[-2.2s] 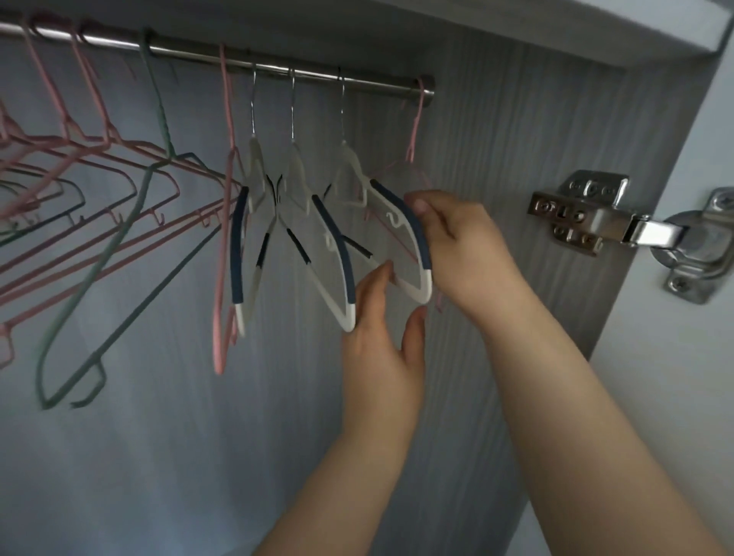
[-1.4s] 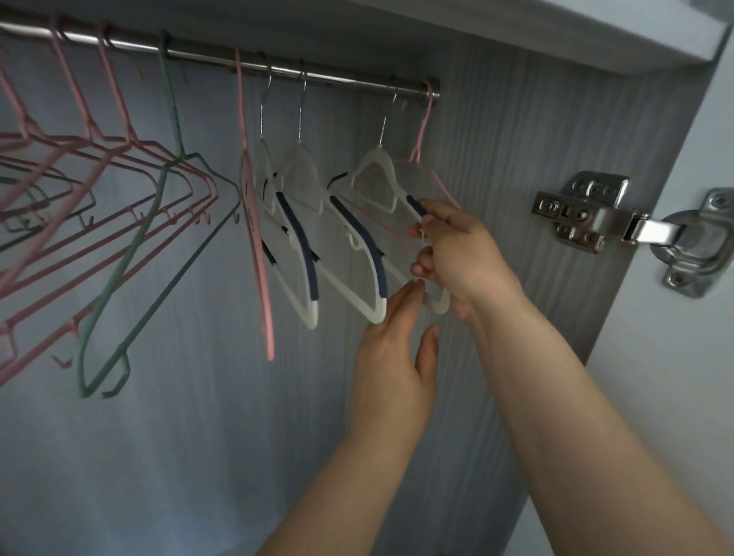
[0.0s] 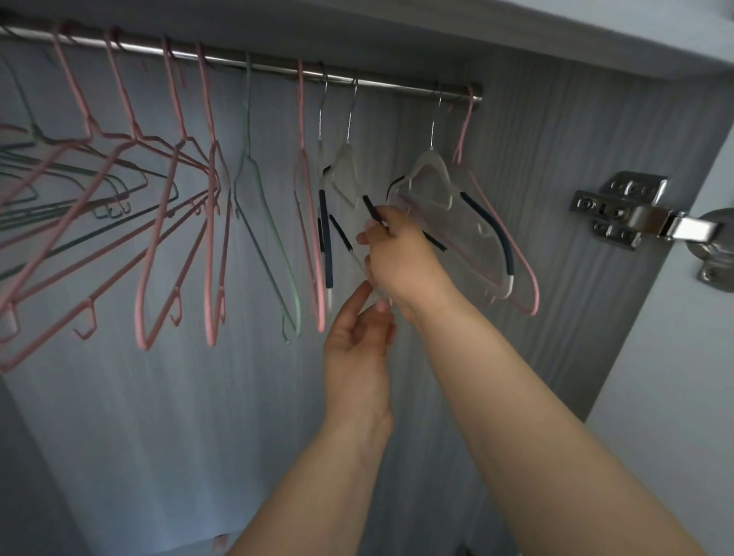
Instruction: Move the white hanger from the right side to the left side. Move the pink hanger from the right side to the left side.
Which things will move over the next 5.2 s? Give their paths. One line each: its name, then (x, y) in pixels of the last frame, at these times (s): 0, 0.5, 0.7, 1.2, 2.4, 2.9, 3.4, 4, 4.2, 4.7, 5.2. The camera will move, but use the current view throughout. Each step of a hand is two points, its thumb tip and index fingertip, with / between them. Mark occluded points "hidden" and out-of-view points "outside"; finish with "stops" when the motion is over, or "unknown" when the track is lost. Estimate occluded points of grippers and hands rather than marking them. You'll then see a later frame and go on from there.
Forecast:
white hanger with navy pads: (358, 218) (392, 217) (393, 216) (426, 214) stops
white hanger with navy pads: (325, 227) (325, 227) (325, 227) (334, 224) (352, 197) (388, 221) stops
pink wire hanger: (310, 235) (310, 235) (310, 235) (310, 235) (310, 235) (296, 203) (337, 230) stops
green wire hanger: (266, 246) (266, 246) (266, 246) (266, 246) (266, 246) (266, 246) (269, 223) (268, 234) stops
pink wire hanger: (216, 241) (216, 241) (216, 241) (216, 241) (216, 241) (216, 241) (216, 241) (211, 222) (215, 226) (220, 234) (210, 232)
pink wire hanger: (172, 241) (172, 241) (172, 241) (172, 241) (172, 241) (172, 241) (172, 241) (104, 240) (146, 229) (91, 234) (85, 228)
left hand: (389, 299)/(381, 278) (419, 299)/(405, 279) (423, 306)/(403, 285) (375, 308)/(309, 281) (338, 334)/(274, 253) (212, 355)/(139, 277) (183, 341)/(177, 282) (128, 317)/(98, 277) (104, 308)/(67, 263) (134, 331)/(136, 308) (129, 326)/(130, 303)
right hand: (371, 221)/(367, 210) (410, 220)/(402, 199) (408, 213)/(400, 208) (354, 205)/(352, 196) (347, 222)/(329, 204) (195, 216)/(237, 197) (243, 241)/(218, 236) (113, 226)/(156, 182) (133, 245)/(163, 219) (174, 255)/(172, 233) (194, 251)/(150, 244)

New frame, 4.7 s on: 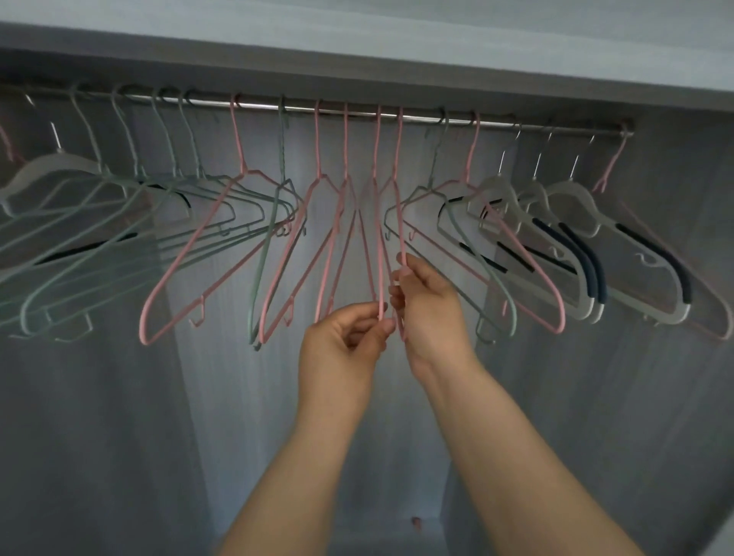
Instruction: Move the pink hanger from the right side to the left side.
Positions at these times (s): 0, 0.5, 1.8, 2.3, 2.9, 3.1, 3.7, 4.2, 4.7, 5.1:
green wire hanger: (273, 261) (273, 261) (250, 248) (233, 249) (240, 250) (252, 248) (249, 246) (240, 252) (156, 259) (156, 259)
pink wire hanger: (216, 254) (216, 254) (215, 237) (196, 235) (201, 236) (207, 235) (214, 235) (210, 239) (216, 240) (216, 240)
green wire hanger: hidden hidden (55, 247) (55, 247) (55, 247) (55, 247) (55, 247) (55, 247) (55, 247) (129, 230)
left hand: (390, 322)/(395, 305) (392, 318)/(391, 301) (161, 300)/(167, 285) (134, 281)/(145, 302) (137, 289)/(152, 304) (147, 290)/(157, 305) (153, 291)/(162, 304) (150, 286)/(145, 263) outside (23, 282)/(7, 249)
right hand: (402, 268)/(392, 252) (421, 266)/(402, 260) (238, 281)/(272, 222) (229, 272)/(260, 224) (233, 271)/(260, 223) (240, 270)/(269, 222) (242, 270)/(262, 233) (210, 245)/(271, 218) (72, 258)/(86, 211) (119, 272)/(157, 248)

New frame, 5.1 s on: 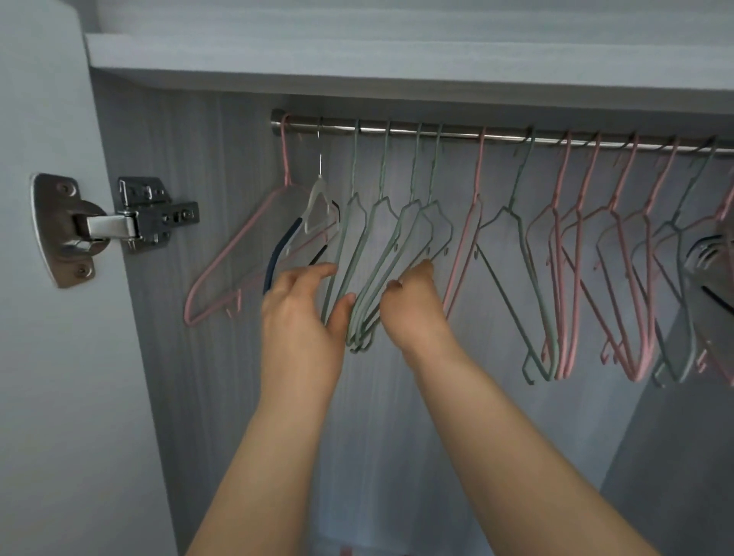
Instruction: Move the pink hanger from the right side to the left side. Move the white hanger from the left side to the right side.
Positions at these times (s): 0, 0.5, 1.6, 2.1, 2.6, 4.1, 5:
pink wire hanger: (713, 292) (713, 292) (713, 292) (713, 292) outside outside outside
green wire hanger: (419, 252) (425, 246) (416, 275) (416, 275) (416, 275) hidden hidden
green wire hanger: (388, 269) (393, 252) (391, 265) (391, 265) (391, 265) hidden hidden
left hand: (349, 292)/(336, 262) (365, 293)/(357, 273) (432, 305)/(418, 275) outside outside outside outside
right hand: (393, 288)/(408, 268) (388, 261)/(378, 263) (468, 267)/(489, 233) outside outside outside outside

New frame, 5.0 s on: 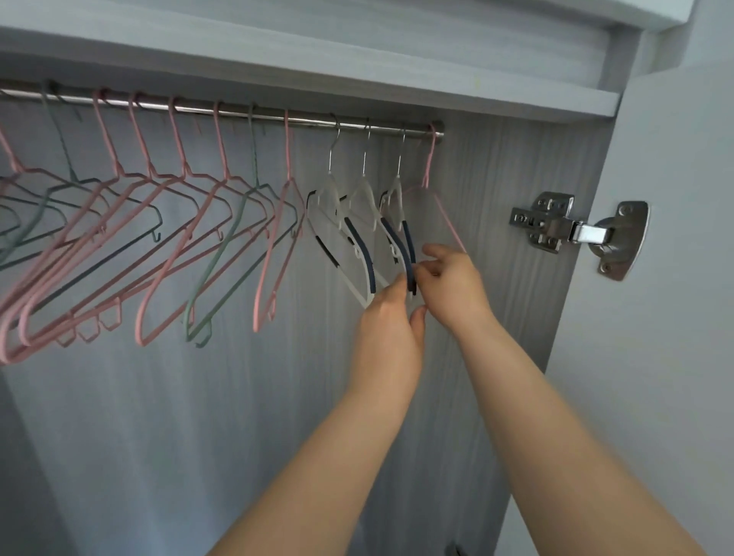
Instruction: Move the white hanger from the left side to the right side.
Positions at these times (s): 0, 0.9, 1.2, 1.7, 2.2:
white hanger with navy pads: (399, 232) (397, 231) (404, 234) (408, 234) (418, 234)
left hand: (419, 299)/(406, 260) (418, 297)/(410, 255) (416, 298)/(404, 258) (413, 302)/(402, 263) (429, 324)/(432, 304)
right hand: (418, 265)/(422, 244) (445, 267)/(429, 266) (449, 269)/(430, 267) (454, 273)/(430, 270) (440, 245)/(438, 235)

